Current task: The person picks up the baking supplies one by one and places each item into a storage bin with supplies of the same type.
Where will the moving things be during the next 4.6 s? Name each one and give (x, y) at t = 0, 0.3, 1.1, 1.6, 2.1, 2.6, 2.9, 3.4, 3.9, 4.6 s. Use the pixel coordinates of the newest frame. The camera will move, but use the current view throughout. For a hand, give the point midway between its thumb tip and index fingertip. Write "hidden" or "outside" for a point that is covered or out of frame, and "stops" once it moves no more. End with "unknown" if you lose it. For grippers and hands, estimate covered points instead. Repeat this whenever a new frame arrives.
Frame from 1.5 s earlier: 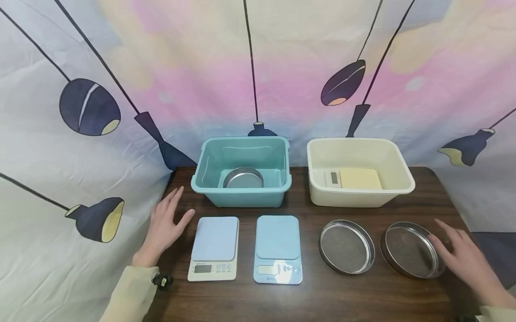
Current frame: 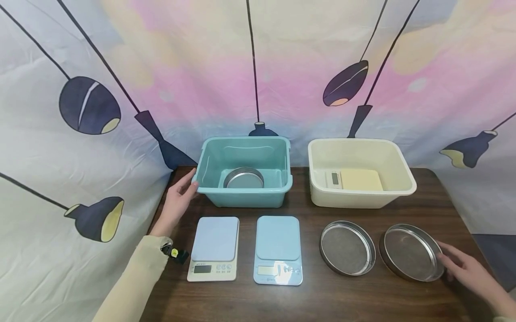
round metal mesh sieve: (412, 252) (412, 252) (416, 249) (410, 248) (400, 246) (389, 241) (379, 239) (364, 234) (350, 224) (330, 203)
right hand: (432, 247) (434, 251) (440, 252) (435, 250) (424, 247) (410, 241) (400, 236) (382, 226) (366, 212) (344, 190)

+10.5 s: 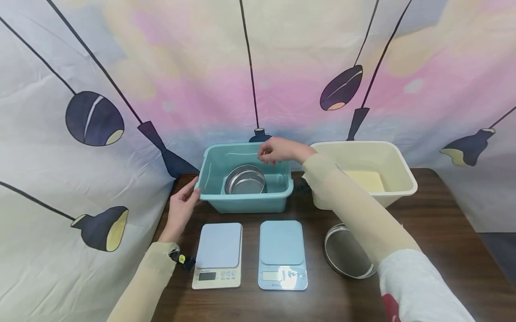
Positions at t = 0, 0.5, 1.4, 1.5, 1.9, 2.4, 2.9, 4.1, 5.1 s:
right hand: (252, 159) (264, 163) (288, 174) (292, 176) (304, 186) (326, 201) (348, 219) (367, 242) (368, 247)

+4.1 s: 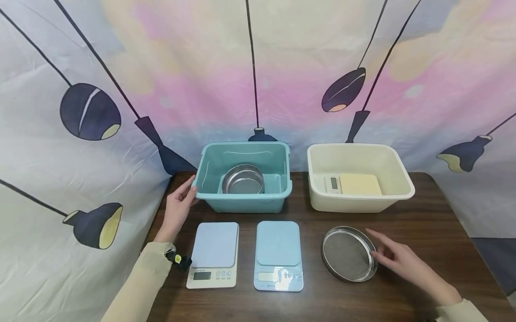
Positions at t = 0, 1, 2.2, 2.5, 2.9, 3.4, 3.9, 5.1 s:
round metal mesh sieve: (350, 254) (350, 254) (346, 247) (343, 245) (341, 241) (335, 231) (327, 212) (310, 171)
right hand: (364, 244) (364, 249) (363, 240) (361, 237) (357, 231) (352, 217) (344, 199) (325, 154)

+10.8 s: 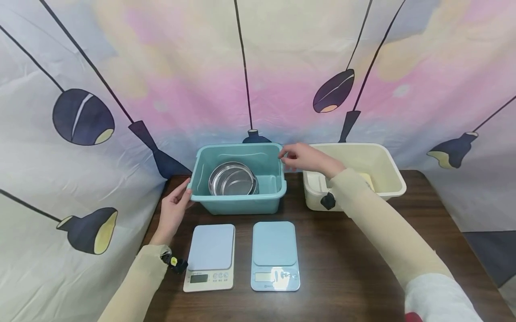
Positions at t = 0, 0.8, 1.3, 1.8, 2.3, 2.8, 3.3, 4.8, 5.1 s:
left hand: (183, 184) (183, 184) (183, 184) (182, 184) (183, 184) (183, 184) (183, 185) (184, 205) (201, 211)
right hand: (273, 160) (312, 164) (342, 175) (377, 178) (394, 177) stops

